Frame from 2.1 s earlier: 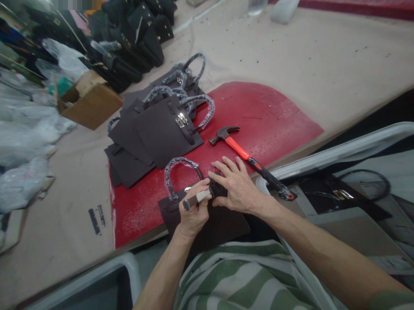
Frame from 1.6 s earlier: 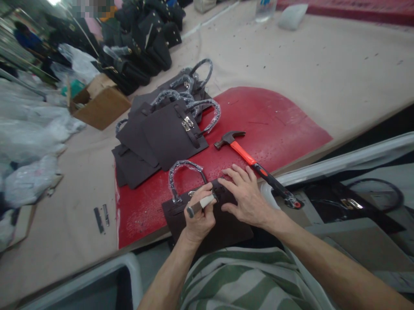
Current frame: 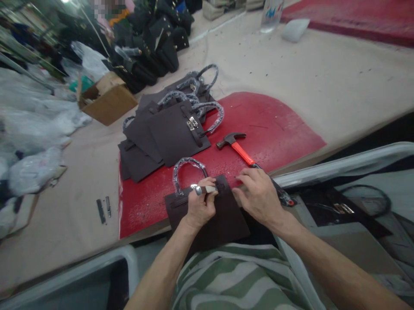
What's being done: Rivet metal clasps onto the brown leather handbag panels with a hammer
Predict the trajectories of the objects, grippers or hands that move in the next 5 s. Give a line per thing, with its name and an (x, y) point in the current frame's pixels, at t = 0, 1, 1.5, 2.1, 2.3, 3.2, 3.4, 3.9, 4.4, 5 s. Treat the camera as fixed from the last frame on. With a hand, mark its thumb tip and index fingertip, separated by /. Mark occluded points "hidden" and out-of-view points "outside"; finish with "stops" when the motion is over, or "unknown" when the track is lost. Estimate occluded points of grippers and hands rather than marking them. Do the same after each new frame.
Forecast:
claw hammer with orange and black handle: (254, 164) (253, 165) (257, 164) (267, 198) (290, 178) (252, 158) stops
brown leather handbag panel with clasp: (208, 217) (208, 217) (208, 217) (208, 217) (208, 217) (208, 217) (208, 217) (208, 217) (199, 214) (196, 214)
metal punch wrapped in white tape: (206, 189) (209, 178) (211, 177) (212, 175) (213, 172) (142, 176) (105, 195) (107, 202) (109, 208) (109, 208)
left hand: (214, 190)/(216, 187) (211, 183)/(214, 178) (210, 182)/(214, 178) (211, 182)/(215, 178) (211, 182)/(215, 179) (153, 177)/(158, 177) (111, 203)/(114, 210) unknown
right hand: (235, 190)/(233, 184) (255, 172)/(257, 169) (245, 155)/(253, 168) (259, 192)/(280, 204) (258, 182)/(277, 192) (215, 191)/(211, 174) (213, 186)/(212, 171) (212, 186)/(210, 171) (211, 182)/(210, 180) (211, 177)/(213, 179)

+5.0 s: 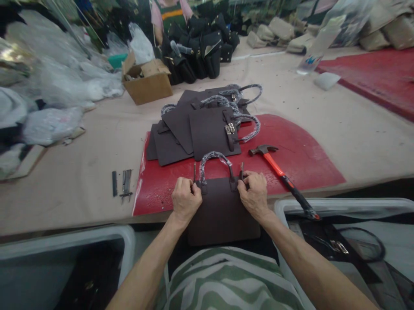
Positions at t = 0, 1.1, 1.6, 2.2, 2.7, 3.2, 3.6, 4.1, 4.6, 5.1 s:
claw hammer with orange and black handle: (281, 176) (281, 176) (281, 176) (281, 176) (281, 176) (281, 176) (281, 176) (281, 176) (281, 176) (291, 181)
flat dark metal chisel: (115, 183) (115, 183) (130, 182) (155, 180) (193, 183) (204, 192) (209, 191) (211, 190) (213, 189) (215, 188)
left hand: (192, 185)/(193, 188) (112, 184)/(104, 189) unknown
right hand: (240, 181)/(241, 184) (228, 179)/(229, 168) (229, 181)/(230, 169) (212, 203)/(216, 180) (213, 204)/(216, 180) (213, 204)/(217, 181) (213, 203)/(217, 181) (214, 203)/(217, 181) (267, 180)/(269, 171) (281, 168)/(285, 178)

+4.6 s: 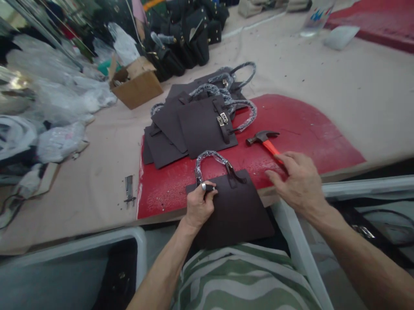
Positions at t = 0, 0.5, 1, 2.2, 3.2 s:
claw hammer with orange and black handle: (287, 167) (291, 173) hidden (253, 177) (254, 179)
right hand: (268, 171)/(269, 160) (278, 158)/(284, 169) unknown

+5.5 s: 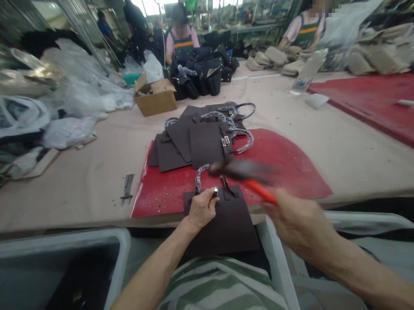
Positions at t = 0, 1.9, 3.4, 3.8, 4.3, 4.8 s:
claw hammer with orange and black handle: hidden (227, 193) (243, 195) (244, 197) (270, 189) (303, 219)
flat dark metal chisel: (215, 192) (116, 187) (103, 193) stops
thin round metal punch: (125, 185) (125, 185) (206, 189) (208, 192) (214, 193) (214, 193)
left hand: (215, 197)/(218, 195) (129, 178)/(123, 181) (208, 190)/(208, 190) (210, 193)/(214, 193) (214, 195)/(217, 194) (213, 195)/(218, 193)

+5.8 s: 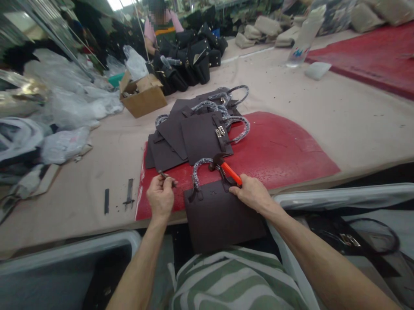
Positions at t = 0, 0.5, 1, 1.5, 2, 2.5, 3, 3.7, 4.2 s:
claw hammer with orange and black handle: (246, 187) (243, 184) (242, 184) (241, 184) (268, 174) (260, 169) stops
brown leather handbag panel with clasp: (223, 214) (223, 214) (222, 208) (208, 220) (211, 217) (61, 255) hidden hidden hidden
brown leather handbag panel with clasp: (206, 138) (206, 138) (206, 138) (206, 138) (206, 138) (206, 138) (206, 138) (208, 141) (194, 143)
thin round metal punch: (168, 177) (138, 178) (132, 185) stops
left hand: (169, 177)/(169, 177) (141, 181)/(143, 182) (189, 221)/(180, 217) (181, 224)/(187, 218) (184, 224)/(189, 216) (75, 277)/(80, 269) unknown

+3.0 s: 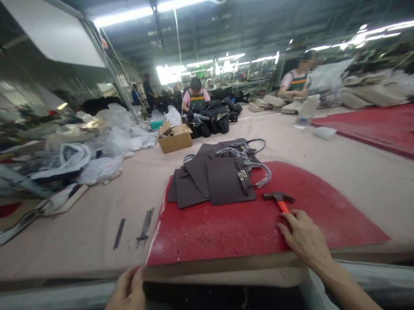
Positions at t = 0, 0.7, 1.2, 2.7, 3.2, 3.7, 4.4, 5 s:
brown leather handbag panel with clasp: (229, 180) (229, 183) (217, 184) (244, 276) (247, 279) (240, 261) (245, 264) (245, 264)
right hand: (282, 220)/(282, 216) (285, 218)/(278, 211) (280, 216)/(275, 209) (233, 257)/(233, 231) (227, 264)/(228, 233) (222, 260)/(220, 233) (219, 253)/(220, 231) (220, 262)/(221, 233)

